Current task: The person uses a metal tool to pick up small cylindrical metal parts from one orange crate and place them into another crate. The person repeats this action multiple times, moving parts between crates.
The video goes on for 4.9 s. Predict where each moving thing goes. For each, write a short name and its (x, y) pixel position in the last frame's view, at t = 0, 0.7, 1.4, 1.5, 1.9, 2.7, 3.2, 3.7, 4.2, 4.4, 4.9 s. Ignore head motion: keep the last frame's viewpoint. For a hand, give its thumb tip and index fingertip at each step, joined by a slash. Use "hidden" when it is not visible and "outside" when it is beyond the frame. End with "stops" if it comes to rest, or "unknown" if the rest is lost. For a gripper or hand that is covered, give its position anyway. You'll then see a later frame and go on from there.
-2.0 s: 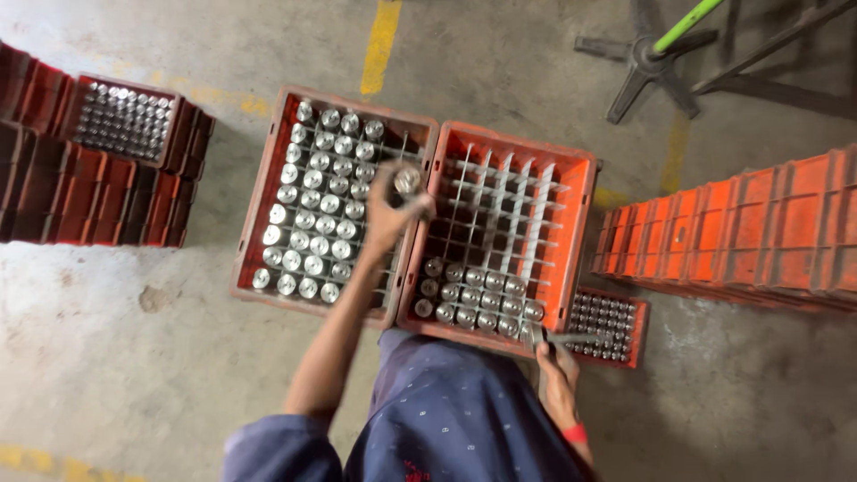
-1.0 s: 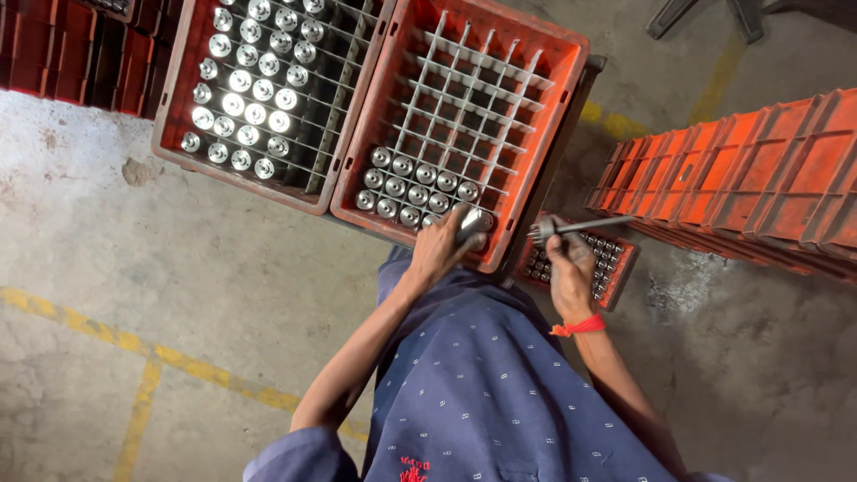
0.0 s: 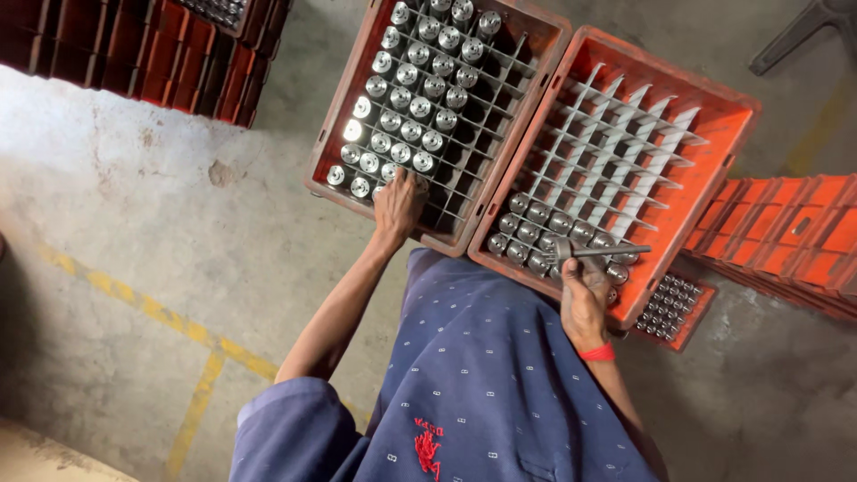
metal tool with round head and long rod: (587, 250) (598, 260) (689, 273) (689, 275) (645, 286) (586, 247) (599, 270) (679, 263) (620, 276) (602, 262) (589, 250)
shiny metal cylinder: (416, 185) (535, 268) (534, 202) (535, 182) stops
shiny metal cylinder: (404, 205) (404, 205) (404, 205) (404, 205) (429, 194) (479, 174) (552, 275) (544, 199) (549, 192) stops
shiny metal cylinder: (422, 162) (422, 162) (422, 162) (422, 162) (422, 162) (422, 162) (422, 162) (422, 162) (422, 162) (425, 165) (520, 236)
left hand: (427, 195)/(413, 174) (534, 282)/(533, 260) (514, 221)/(523, 182) (502, 204)/(527, 167) (439, 213)/(445, 190) (499, 184)/(495, 184) (554, 295)/(556, 271) (512, 219)/(537, 187) (421, 178)/(414, 153) (426, 173)/(418, 150) (522, 245)/(518, 225)
right hand: (566, 266)/(571, 243) (568, 276)/(574, 247) (666, 275)/(660, 264) (668, 279)/(662, 268) (622, 288)/(622, 276) (563, 259)/(565, 237) (570, 288)/(577, 255) (654, 265)/(652, 251) (597, 281)/(604, 263) (578, 273)/(585, 251) (562, 263)/(568, 240)

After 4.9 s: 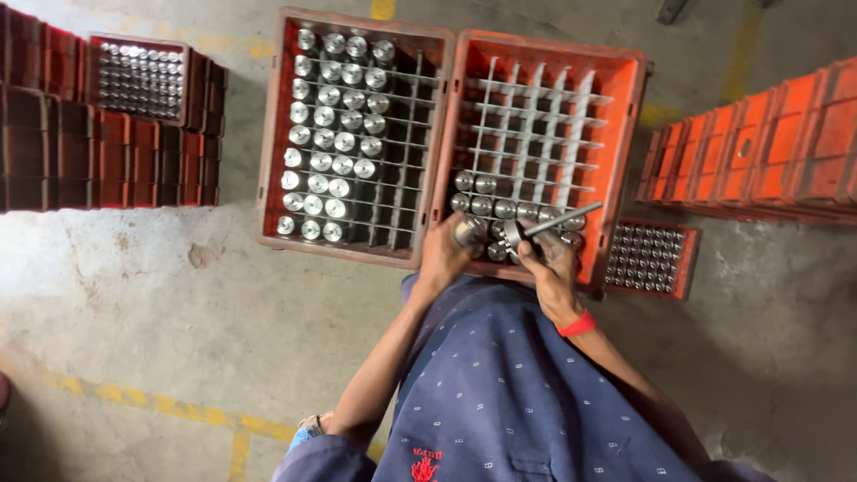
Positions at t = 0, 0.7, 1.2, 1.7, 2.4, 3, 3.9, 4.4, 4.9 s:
metal tool with round head and long rod: (541, 226) (604, 219) (588, 239) (566, 243) (571, 248) (629, 227) (575, 244) (566, 239) (629, 226)
shiny metal cylinder: (469, 232) (504, 212) (507, 187) stops
shiny metal cylinder: (364, 169) (364, 169) (364, 169) (363, 174) (526, 264) (518, 189) (530, 191) stops
shiny metal cylinder: (371, 146) (371, 146) (371, 146) (371, 146) (371, 146) (371, 146) (374, 165) (520, 255) (546, 227)
left hand: (480, 240)/(471, 222) (507, 230)/(495, 198) (412, 194)/(416, 174) (375, 182)/(355, 161) (539, 280)/(532, 254) (512, 210)/(533, 180) (412, 172)/(398, 161) (524, 270)/(520, 247) (550, 248)/(542, 212)
right hand: (519, 246)/(521, 223) (582, 232)/(583, 214) (567, 251)/(567, 231) (546, 255)/(548, 234) (551, 272)/(550, 237) (609, 238)/(607, 220) (554, 259)/(557, 237) (543, 258)/(548, 228) (605, 237)/(604, 219)

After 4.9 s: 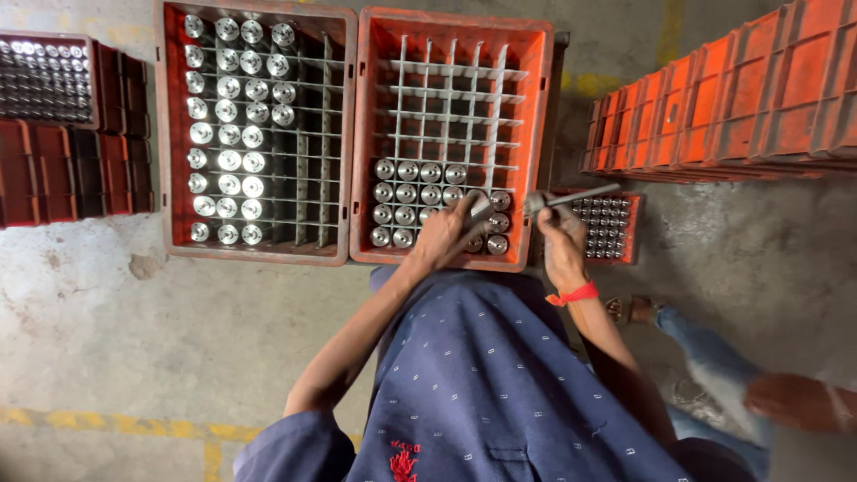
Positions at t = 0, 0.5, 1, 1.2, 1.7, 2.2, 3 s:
metal tool with round head and long rod: (560, 199) (552, 217) (524, 226) (510, 226) (483, 227) (563, 197) (530, 223)
shiny metal cylinder: (478, 208) (481, 175) stops
shiny metal cylinder: (283, 115) (283, 115) (282, 117) (280, 146) (448, 247) (488, 192) (507, 177)
left hand: (485, 228)/(475, 193) (388, 168)/(394, 158) (305, 119)/(271, 99) (307, 155)/(293, 139) (456, 264)/(455, 241) (480, 216)/(485, 178) (305, 109)/(268, 80)
right hand: (538, 212)/(537, 195) (531, 228)/(530, 212) (504, 241)/(507, 221) (492, 241)/(493, 221) (465, 251)/(466, 217) (540, 207)/(539, 190) (510, 236)/(511, 217)

